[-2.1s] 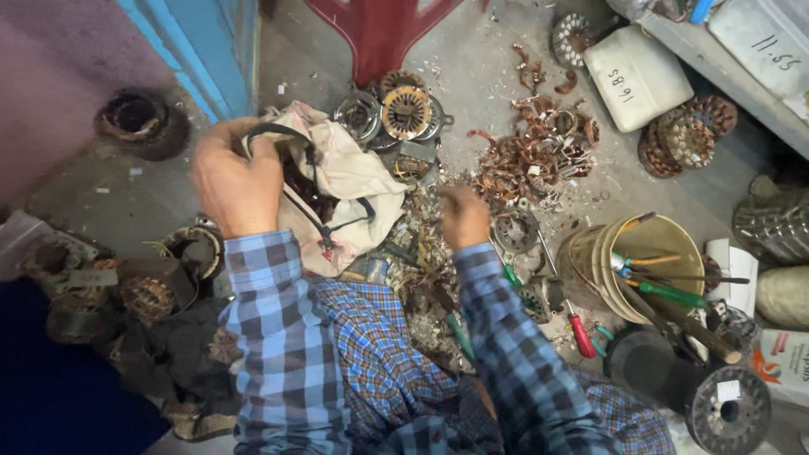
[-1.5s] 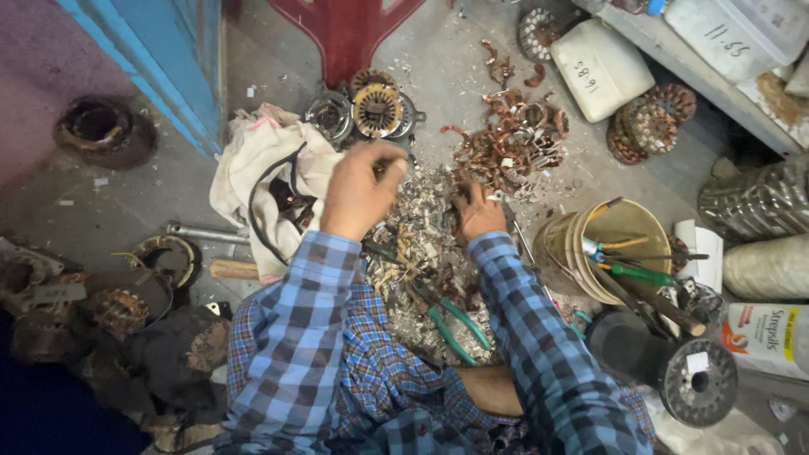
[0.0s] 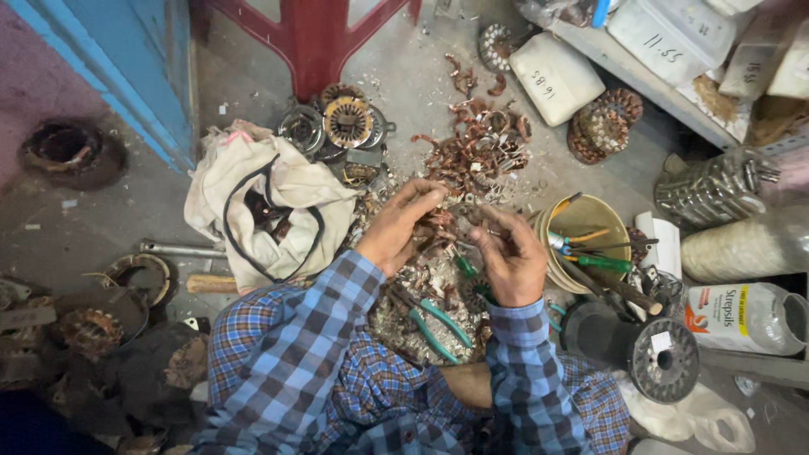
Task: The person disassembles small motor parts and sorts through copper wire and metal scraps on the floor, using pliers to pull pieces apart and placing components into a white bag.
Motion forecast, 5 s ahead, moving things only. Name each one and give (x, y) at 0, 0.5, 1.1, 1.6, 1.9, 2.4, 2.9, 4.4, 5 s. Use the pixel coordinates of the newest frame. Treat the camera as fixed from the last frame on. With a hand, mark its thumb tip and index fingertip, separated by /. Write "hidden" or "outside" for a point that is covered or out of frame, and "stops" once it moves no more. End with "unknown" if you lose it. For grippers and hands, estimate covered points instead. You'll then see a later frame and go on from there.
bunch of copper wire scraps: (442, 220) (457, 224) (465, 220) (463, 218) (462, 223) (463, 214) (454, 212) (393, 216) (379, 193)
left hand: (437, 195)/(442, 193) (463, 240)/(466, 218) (466, 225)/(464, 227) (470, 231)/(459, 226) (462, 227)/(465, 222) (461, 218)/(465, 216) (453, 215)/(458, 213) (384, 183)/(418, 184) (355, 168)/(382, 165)
right hand: (475, 233)/(485, 211) (477, 234)/(484, 217) (488, 235)/(468, 243) (468, 236)/(466, 245) (467, 237)/(453, 250) (478, 234)/(460, 251) (472, 236)/(453, 240) (407, 295)/(402, 281) (406, 267)/(406, 254)

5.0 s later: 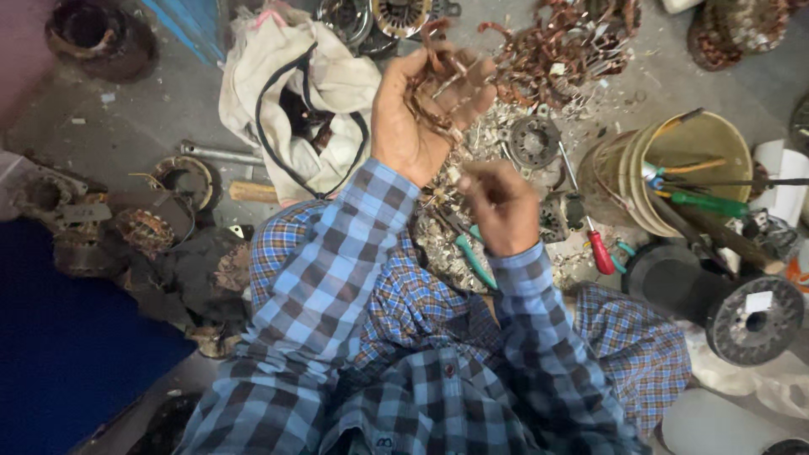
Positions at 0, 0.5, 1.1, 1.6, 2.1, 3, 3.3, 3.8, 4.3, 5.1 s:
teal-handled pliers: (465, 246) (465, 246) (465, 246) (465, 246) (465, 246) (465, 246) (465, 246) (468, 235) (516, 253) (576, 222)
bunch of copper wire scraps: (440, 91) (445, 124) (481, 180) (481, 159) (472, 132) (458, 128) (499, 148) (499, 143) (499, 143) (508, 161)
left hand: (412, 54)/(448, 50) (457, 89)/(474, 109) (502, 152)/(487, 184) (481, 77)/(507, 131) (442, 56)/(497, 111) (482, 72)/(465, 112) (529, 163)/(506, 156) (524, 148)/(510, 133) (520, 145)/(511, 129) (537, 167)/(530, 153)
right hand: (462, 187)/(463, 172) (454, 237)/(454, 219) (502, 164)/(510, 145) (480, 164)/(493, 124) (493, 231)/(509, 219) (482, 182)/(486, 174) (538, 176)/(536, 172) (456, 248)/(474, 223) (495, 262)/(488, 236) (540, 245)/(557, 203)

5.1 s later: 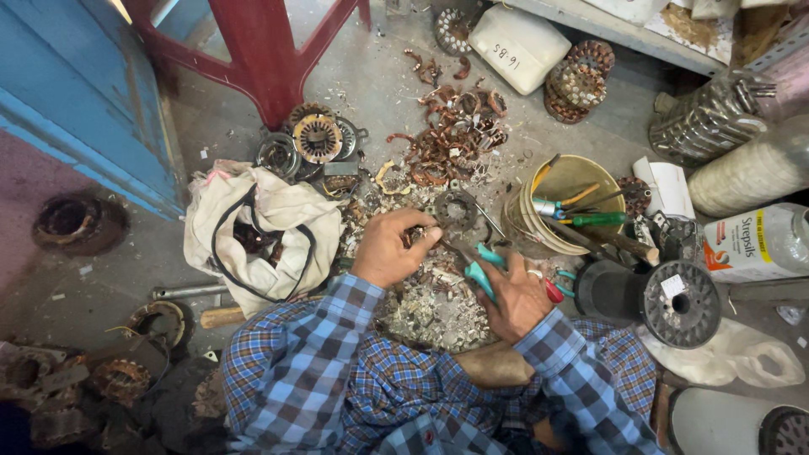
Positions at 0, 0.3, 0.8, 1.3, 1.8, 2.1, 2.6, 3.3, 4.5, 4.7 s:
teal-handled pliers: (477, 265) (459, 265) (444, 285) (444, 274) (452, 270) (443, 285) (450, 271) (441, 323) (427, 276) (427, 283)
bunch of copper wire scraps: (417, 235) (403, 231) (394, 227) (395, 227) (399, 229) (397, 230) (398, 230) (413, 243) (378, 229) (385, 227)
left hand: (439, 233)/(432, 224) (427, 216)/(433, 218) (413, 207)/(415, 212) (416, 206)/(417, 218) (419, 206)/(415, 217) (416, 211)/(420, 218) (419, 206)/(419, 221) (430, 231)/(438, 242) (390, 203)/(390, 219) (385, 203)/(395, 214)
right hand: (480, 295)/(478, 256) (454, 295)/(457, 264) (434, 309)/(427, 292) (436, 302)/(439, 264) (443, 294)/(449, 264) (430, 300)/(427, 296) (435, 289)/(455, 278) (449, 335)/(432, 354) (419, 296)/(432, 272) (415, 302)/(413, 294)

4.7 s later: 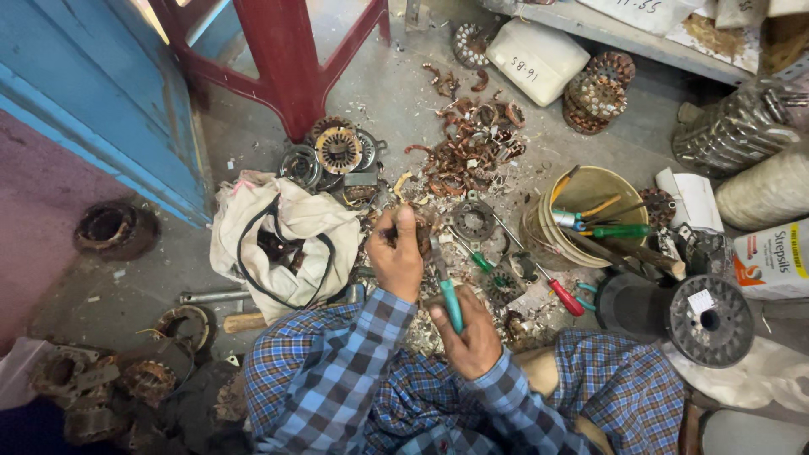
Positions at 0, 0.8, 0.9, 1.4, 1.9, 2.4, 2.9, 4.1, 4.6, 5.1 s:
white cloth bag with black trim: (284, 244) (284, 244) (284, 244) (284, 244) (284, 244) (283, 247) (234, 254) stops
teal-handled pliers: (446, 291) (473, 316) (469, 321) (468, 333) (468, 345) stops
bunch of copper wire scraps: (404, 235) (396, 225) (399, 225) (413, 244) (404, 261) (395, 276) (267, 266) hidden hidden hidden
left hand: (405, 212)/(414, 223) (374, 190)/(397, 212) (381, 189)/(406, 206) (419, 212)/(427, 229) (469, 302)/(448, 271) (275, 249)/(216, 218) (213, 224)/(219, 219) (169, 229)/(132, 225) (273, 199)/(256, 190) (314, 202)/(302, 187)
right hand: (434, 310)/(433, 302) (475, 348)/(476, 311) (475, 364)/(474, 317) (449, 333)/(455, 298) (454, 240)/(413, 247) (411, 233)/(383, 262) (241, 207)/(231, 240) (384, 276)/(372, 262) (456, 280)/(463, 254) (434, 284)/(430, 276)

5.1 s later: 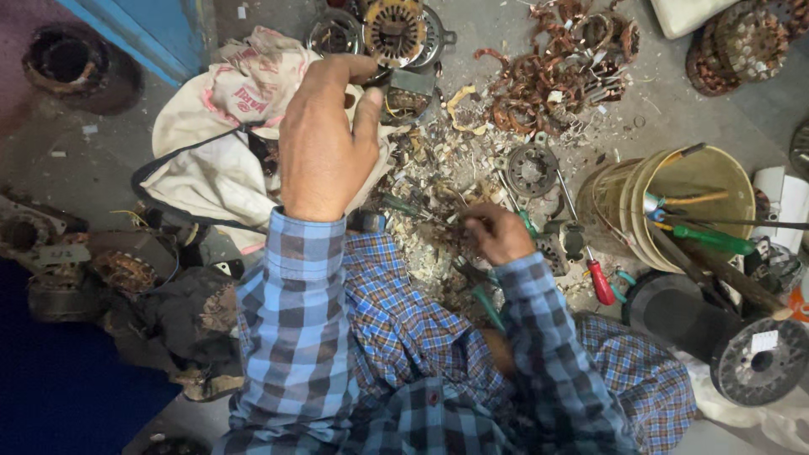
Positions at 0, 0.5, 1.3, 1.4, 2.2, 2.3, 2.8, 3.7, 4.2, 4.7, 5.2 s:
small bunch of copper coil pieces: hidden hidden hidden hidden (555, 118) (551, 154) (493, 173) (387, 112) (379, 100) (370, 85) (359, 67)
left hand: (375, 95)/(364, 66) (422, 96)/(421, 62) (440, 102)/(441, 76) (441, 104)/(441, 80) (456, 127)/(458, 111) (473, 133)/(474, 121) (496, 132)/(497, 139) (375, 54)/(383, 67) (433, 166)/(428, 163) (456, 166)/(435, 161) (408, 41)/(402, 64)
right hand: (469, 223)/(466, 212) (497, 154)/(501, 142) (497, 150)/(514, 129) (495, 147)/(512, 129) (547, 129)/(546, 123) (565, 158)/(555, 151) (487, 188)/(498, 161) (482, 150)/(495, 133) (529, 177)/(534, 160) (516, 206)/(515, 197) (431, 135)/(434, 124)

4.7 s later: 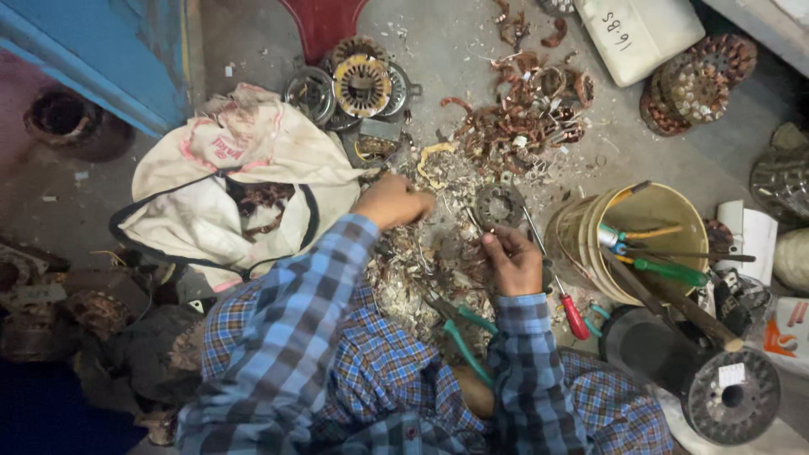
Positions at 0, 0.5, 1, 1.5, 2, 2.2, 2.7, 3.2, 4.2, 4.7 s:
small bunch of copper coil pieces: (326, 133) (312, 119) (312, 127) (318, 117) (368, 139) (396, 157) (379, 136) (399, 144) (430, 199) (400, 205)
clump of curved copper windings: (512, 124) (512, 124) (512, 124) (512, 124) (512, 124) (512, 124) (510, 116) (563, 136) (432, 203) (398, 206)
left hand: (426, 201)/(407, 197) (353, 97)/(352, 115) (273, 59)/(307, 84) (281, 65)/(309, 80) (348, 104)/(362, 102) (362, 116)/(410, 129) (341, 84)/(378, 108) (378, 93)/(401, 114) (404, 154)/(449, 154) (306, 157)/(285, 128)
right hand: (486, 238)/(487, 228) (403, 172)/(406, 163) (418, 133)/(425, 119) (421, 120)/(421, 114) (438, 121)/(442, 101) (417, 143)/(417, 126) (489, 127)/(493, 103) (568, 140)/(574, 129) (399, 252)/(442, 177) (447, 195)/(406, 179)

